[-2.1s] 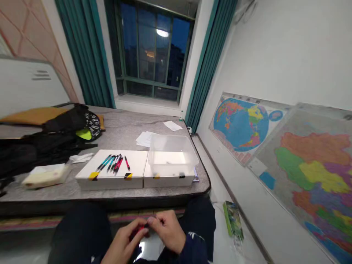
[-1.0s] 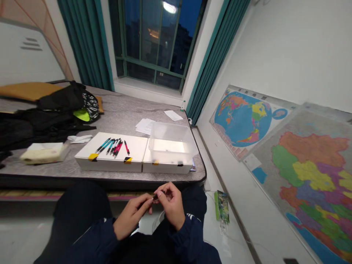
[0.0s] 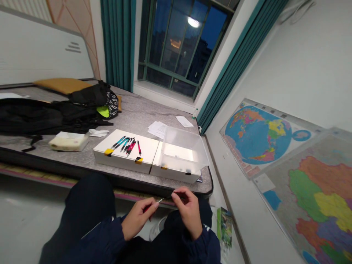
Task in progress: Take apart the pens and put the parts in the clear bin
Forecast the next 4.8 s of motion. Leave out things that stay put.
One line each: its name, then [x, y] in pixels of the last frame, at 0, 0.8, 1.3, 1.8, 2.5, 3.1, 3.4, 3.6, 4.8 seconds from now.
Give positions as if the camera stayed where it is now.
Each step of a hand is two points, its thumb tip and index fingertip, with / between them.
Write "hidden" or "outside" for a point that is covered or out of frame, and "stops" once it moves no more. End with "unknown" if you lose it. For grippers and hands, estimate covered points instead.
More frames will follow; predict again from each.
red pen barrel: [150, 208] [148, 208] [146, 209] [151, 207] [143, 206] [153, 209] [155, 206] [153, 197] [156, 193]
black pen grip: [172, 197] [173, 143] stops
thin pen refill: [159, 201] [155, 203] [155, 201] [158, 201] hidden hidden hidden hidden [150, 195]
left hand: [159, 204]/[152, 216] [156, 206]/[155, 217] [155, 203]/[153, 215] [155, 204]/[157, 214] [149, 198]/[153, 203] [152, 204]/[156, 196] [156, 203]/[156, 204] [157, 202]/[158, 203] [156, 195]/[154, 194]
right hand: [174, 195]/[174, 194] [153, 203]/[152, 206] [176, 208]/[174, 197] [162, 205]/[159, 201] [174, 183]/[172, 183] [157, 202]/[156, 207] [160, 201]/[158, 206] [157, 203]/[153, 204] [165, 191]/[166, 191]

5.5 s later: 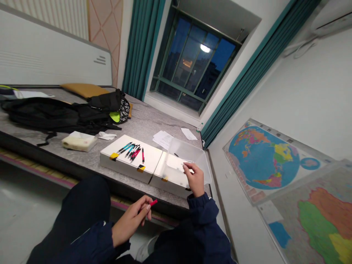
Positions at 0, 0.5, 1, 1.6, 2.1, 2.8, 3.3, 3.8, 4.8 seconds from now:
red pen barrel: [151, 205] [154, 203] [161, 203] [157, 202] [159, 203] [185, 158] stops
red pen barrel: [143, 155] [143, 155] [143, 155] [143, 155] [143, 155] [143, 155] [143, 155] [157, 155] [182, 156]
left hand: [151, 204]/[154, 206] [153, 205]/[155, 204] [160, 204]/[157, 202] [157, 200]/[156, 195] [156, 204]/[156, 198] [148, 192]/[150, 189] [141, 159]/[148, 158] [148, 157]/[152, 159] [184, 156]/[184, 156]
right hand: [184, 167]/[183, 165] [163, 199]/[159, 200] [175, 198]/[172, 199] [168, 203]/[164, 205] [168, 202]/[165, 202] [186, 177]/[184, 176] [183, 184]/[180, 182] [186, 168]/[184, 168] [187, 151]/[185, 160]

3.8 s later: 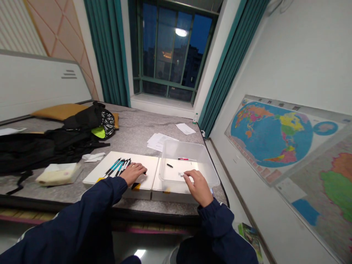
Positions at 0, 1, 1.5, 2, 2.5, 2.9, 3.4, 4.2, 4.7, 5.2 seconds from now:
red pen barrel: [151, 166] [180, 158] [180, 160] [180, 161] [180, 159] [180, 160] [179, 157] [176, 160] [176, 159] [178, 155]
clear plastic bin: [187, 166] [180, 172] stops
left hand: [140, 172]/[146, 173] [181, 161]/[181, 160] [180, 161]/[179, 165] [179, 160]/[178, 165] [180, 162]/[180, 164] [182, 165]/[181, 160] [180, 158]/[179, 162] [179, 164]/[181, 162] [179, 162]/[179, 162] [177, 153]/[175, 152]
right hand: [185, 178]/[183, 176] [183, 154]/[183, 163] [181, 157]/[183, 165] [182, 157]/[183, 165] [182, 157]/[183, 163] [183, 156]/[183, 164] [183, 156]/[184, 162] [207, 148]/[191, 146] [204, 151]/[187, 159] [182, 160]/[182, 164]

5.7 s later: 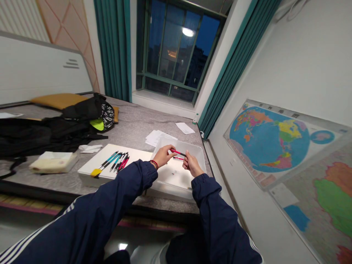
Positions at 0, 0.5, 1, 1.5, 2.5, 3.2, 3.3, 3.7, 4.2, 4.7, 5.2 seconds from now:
red pen barrel: [178, 152] [180, 155] [178, 159] [178, 158] [177, 156] [177, 155] [177, 155] [175, 154] [176, 156] stops
left hand: [177, 154]/[176, 151] [179, 155]/[173, 163] [178, 162]/[176, 160] [178, 158]/[178, 162] [176, 155]/[174, 161] [178, 156]/[176, 158] [179, 158]/[176, 156] [175, 153]/[174, 160] [178, 158]/[176, 158] [177, 154]/[177, 161] [179, 160]/[177, 158]
right hand: [186, 149]/[188, 160] [188, 148]/[189, 159] [181, 152]/[185, 161] [183, 152]/[185, 161] [181, 154]/[182, 159] [181, 153]/[180, 156] [182, 153]/[180, 155] [182, 154]/[182, 150] [180, 153]/[181, 160] [181, 153]/[181, 155] [179, 155]/[182, 156]

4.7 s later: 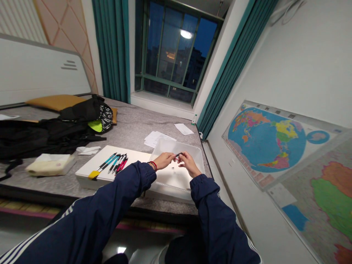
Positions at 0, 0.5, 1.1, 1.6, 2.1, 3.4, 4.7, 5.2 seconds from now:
red pen barrel: [176, 156] [176, 158] [175, 158] [173, 155] [172, 156] [174, 156] [182, 156] [172, 169]
black pen grip: hidden hidden [178, 158] [181, 154] [176, 168] hidden hidden hidden
left hand: [176, 155]/[176, 162] [178, 161]/[176, 159] [175, 156]/[174, 162] [175, 156]/[175, 158] [175, 156]/[174, 158] [175, 151]/[175, 154] [174, 158]/[176, 158] [170, 147]/[173, 150]
right hand: [180, 154]/[180, 156] [178, 156]/[181, 157] [179, 155]/[180, 158] [182, 155]/[183, 153] [181, 155]/[181, 154] [174, 161]/[174, 162] [185, 151]/[183, 151] [175, 164]/[175, 165]

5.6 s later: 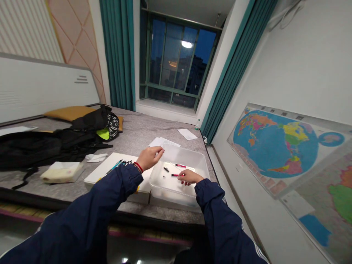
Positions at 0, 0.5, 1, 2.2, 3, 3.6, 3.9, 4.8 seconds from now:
red pen with black grip: [129, 170] [130, 169] [131, 167] [184, 156] [184, 161] stops
left hand: [164, 151]/[163, 154] [132, 172]/[131, 169] [131, 171]/[128, 169] [181, 157]/[183, 156] [180, 163]/[180, 163] [183, 160]/[180, 162] stops
right hand: [177, 180]/[179, 180] [179, 177]/[178, 179] [182, 174]/[178, 173] [175, 167]/[175, 166] [186, 159]/[186, 164] [189, 156]/[184, 160] stops

